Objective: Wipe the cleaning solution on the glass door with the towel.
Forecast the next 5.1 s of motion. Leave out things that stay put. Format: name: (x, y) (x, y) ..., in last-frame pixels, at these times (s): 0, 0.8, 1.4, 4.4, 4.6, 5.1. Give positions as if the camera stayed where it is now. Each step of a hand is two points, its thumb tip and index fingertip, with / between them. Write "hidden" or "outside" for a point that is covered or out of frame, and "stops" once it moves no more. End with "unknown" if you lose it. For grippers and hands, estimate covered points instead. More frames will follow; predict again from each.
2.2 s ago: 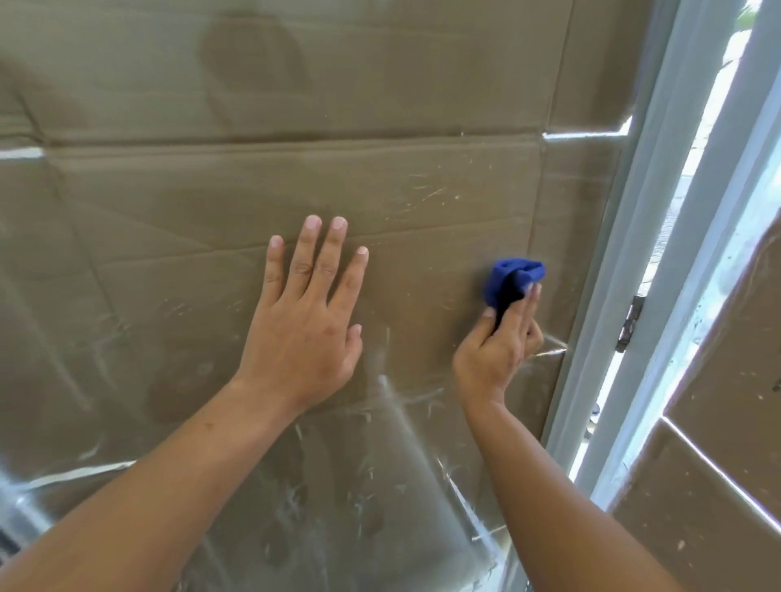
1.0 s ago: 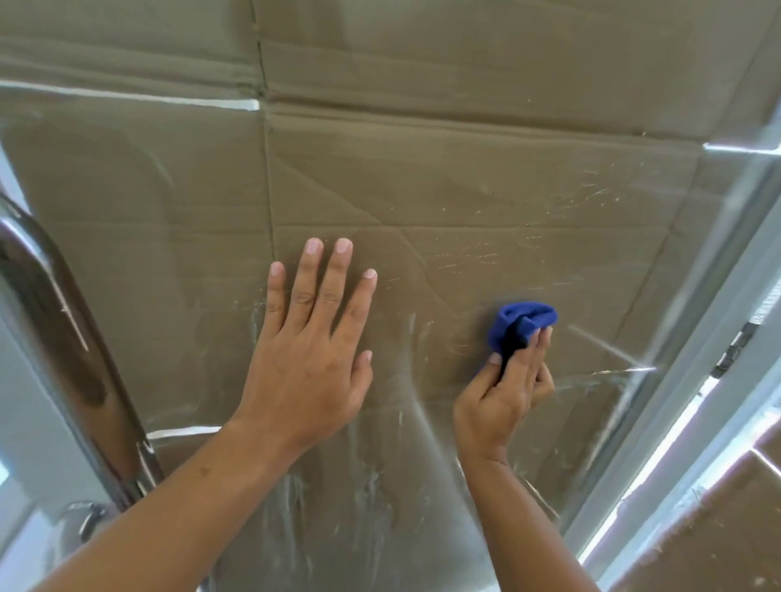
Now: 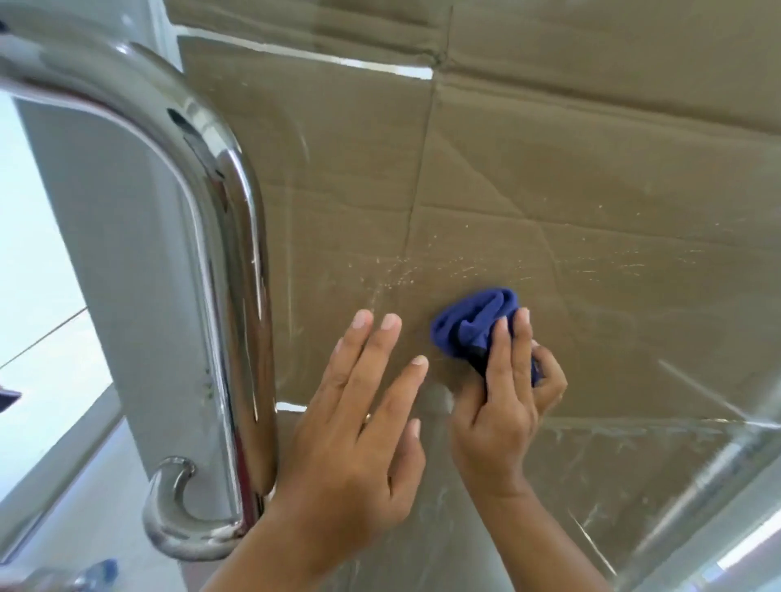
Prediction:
blue towel with black trim: (478, 328) (381, 286) (355, 325) (338, 416) (347, 394) (239, 405)
left hand: (404, 412)/(411, 356) (219, 353)/(212, 314) (245, 377)/(199, 305) (216, 435)/(233, 430) (168, 527)/(163, 492) (230, 525)/(212, 496)
right hand: (491, 365)/(502, 321) (401, 317)/(397, 270) (337, 330)/(315, 298) (362, 433)/(355, 413) (368, 415)/(372, 391) (287, 417)/(262, 402)

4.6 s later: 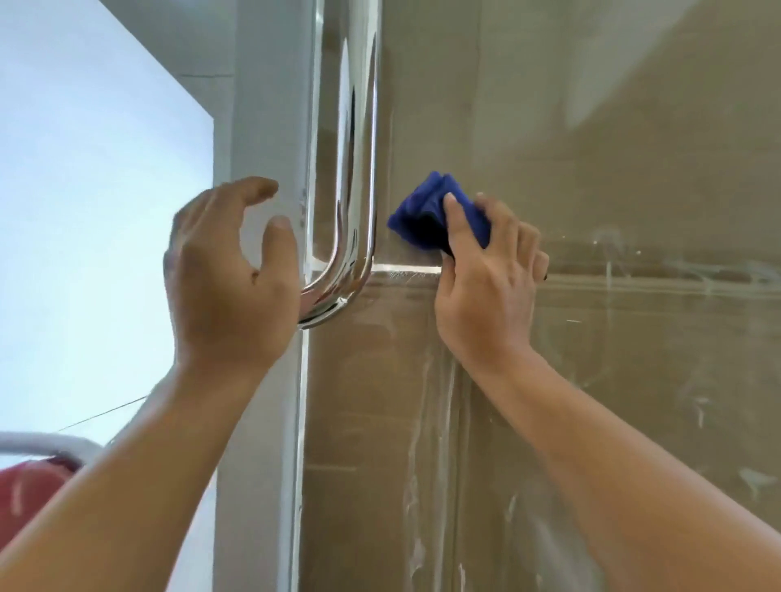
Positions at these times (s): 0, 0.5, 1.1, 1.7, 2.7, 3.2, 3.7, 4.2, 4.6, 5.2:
blue towel with black trim: (436, 216) (329, 234) (429, 234) (423, 305) outside outside outside (609, 551) (498, 267) (439, 311)
left hand: (267, 214)/(269, 182) (302, 379)/(291, 322) (331, 376)/(311, 319) (365, 382)/(337, 322) outside outside outside (455, 500)/(444, 460) (324, 408)/(319, 372) (315, 404)/(307, 371)
right hand: (459, 257)/(462, 200) (372, 266)/(350, 235) (450, 275)/(448, 220) (466, 335)/(447, 287) outside outside outside (667, 541)/(592, 477) (415, 292)/(464, 237) (364, 382)/(388, 299)

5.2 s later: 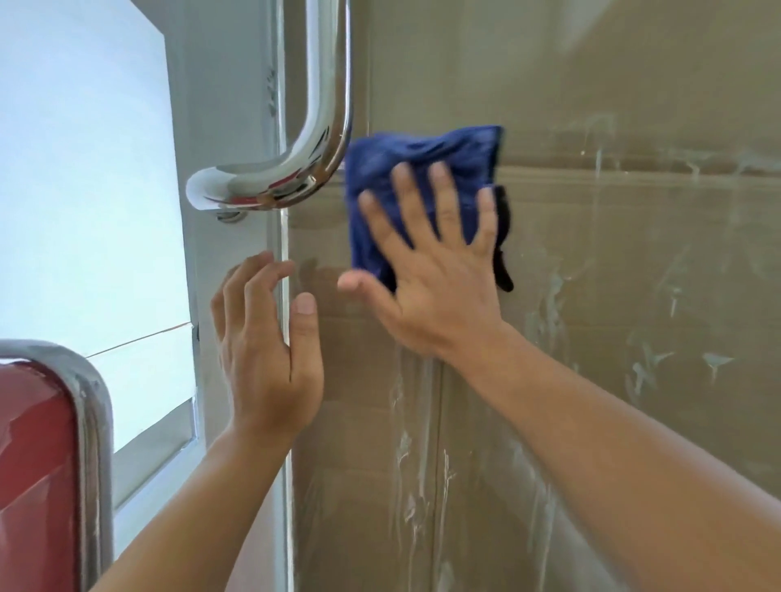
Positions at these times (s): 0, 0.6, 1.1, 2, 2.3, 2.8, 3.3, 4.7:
blue towel with black trim: (425, 201) (496, 190) (570, 137) (599, 186) (644, 186) (698, 199) outside outside
left hand: (298, 297)/(288, 268) (333, 301)/(322, 275) (418, 238)/(408, 195) (509, 208)/(508, 151) (559, 223)/(538, 161) (583, 222)/(539, 170) (680, 217)/(655, 153) (773, 229)/(766, 147)
right hand: (347, 276)/(370, 193) (437, 222)/(464, 163) (496, 168)/(552, 97) (553, 228)/(565, 158) (585, 220)/(608, 149) (646, 236)/(665, 167) (759, 176)/outside outside

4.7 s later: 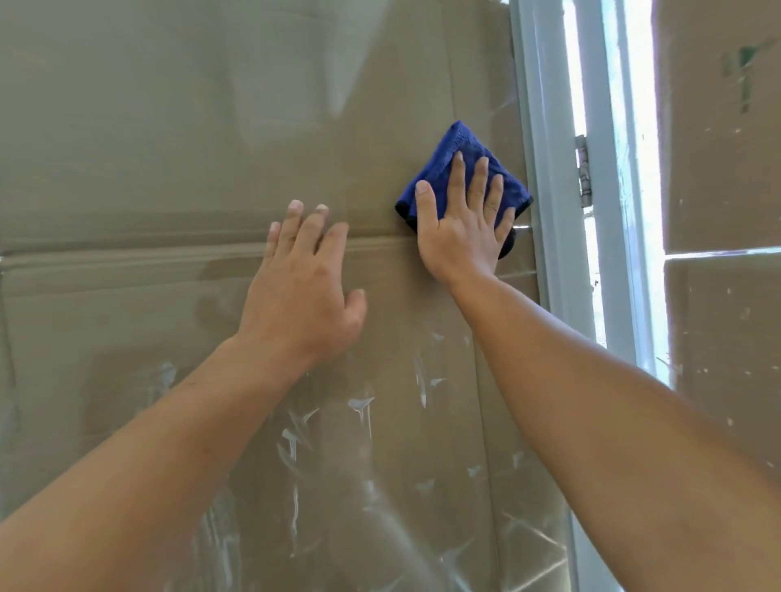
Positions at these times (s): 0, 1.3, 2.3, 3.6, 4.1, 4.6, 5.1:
blue towel with black trim: (464, 192) (502, 335) (510, 418) (484, 375) (500, 356) (424, 342) (389, 362)
left hand: (356, 286)/(335, 218) (382, 365)/(365, 299) (370, 391)/(352, 320) (339, 379)/(344, 325) (338, 377)/(345, 324) (282, 392)/(274, 330) (234, 406)/(210, 336)
right hand: (425, 187)/(462, 158) (472, 342)/(500, 306) (477, 409)/(517, 387) (456, 374)/(487, 341) (470, 344)/(507, 323) (378, 369)/(411, 313) (348, 385)/(362, 332)

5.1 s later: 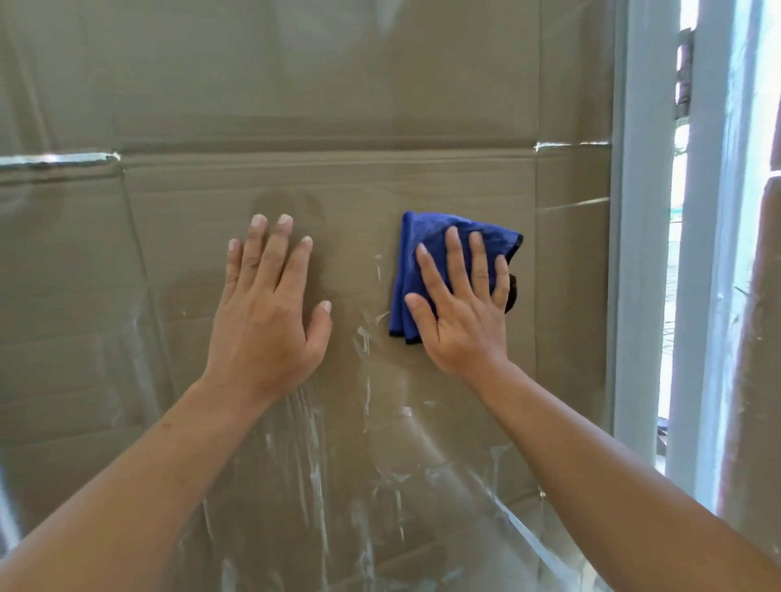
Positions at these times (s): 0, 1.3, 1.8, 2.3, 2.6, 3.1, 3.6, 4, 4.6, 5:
blue towel with black trim: (454, 273) (404, 278) (430, 302) (436, 311) (366, 313) (286, 281) (315, 279) (359, 313) (265, 361) (216, 273)
left hand: (320, 300)/(296, 237) (277, 312)/(242, 241) (279, 311)/(243, 240) (237, 325)/(193, 253) (189, 328)/(135, 260) (163, 338)/(106, 270) (138, 362)/(80, 295) (135, 368)/(81, 300) (118, 381)/(65, 313) (22, 432)/outside
right hand: (415, 292)/(429, 244) (356, 304)/(374, 243) (383, 318)/(408, 265) (395, 311)/(434, 273) (318, 338)/(333, 279) (234, 311)/(240, 246) (258, 300)/(289, 241) (310, 328)/(342, 274) (213, 391)/(218, 328) (150, 301)/(172, 234)

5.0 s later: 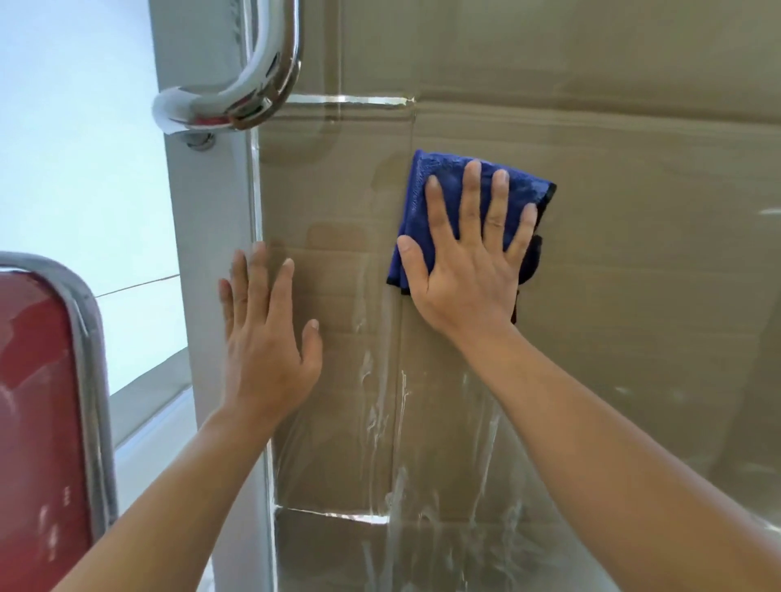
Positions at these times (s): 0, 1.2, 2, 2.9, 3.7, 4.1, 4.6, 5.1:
blue towel with black trim: (470, 220) (511, 319) (493, 346) (657, 345) outside outside outside outside
left hand: (306, 318)/(280, 260) (252, 358)/(230, 304) (346, 376)/(338, 327) (534, 352)/(532, 302) (638, 385)/(639, 333) (665, 361)/(660, 299) (653, 354)/(649, 291) (631, 435)/(629, 376)
right hand: (411, 235)/(441, 178) (459, 320)/(503, 282) (438, 350)/(470, 306) (602, 342)/(646, 304) (760, 320)/outside outside outside (768, 452)/outside

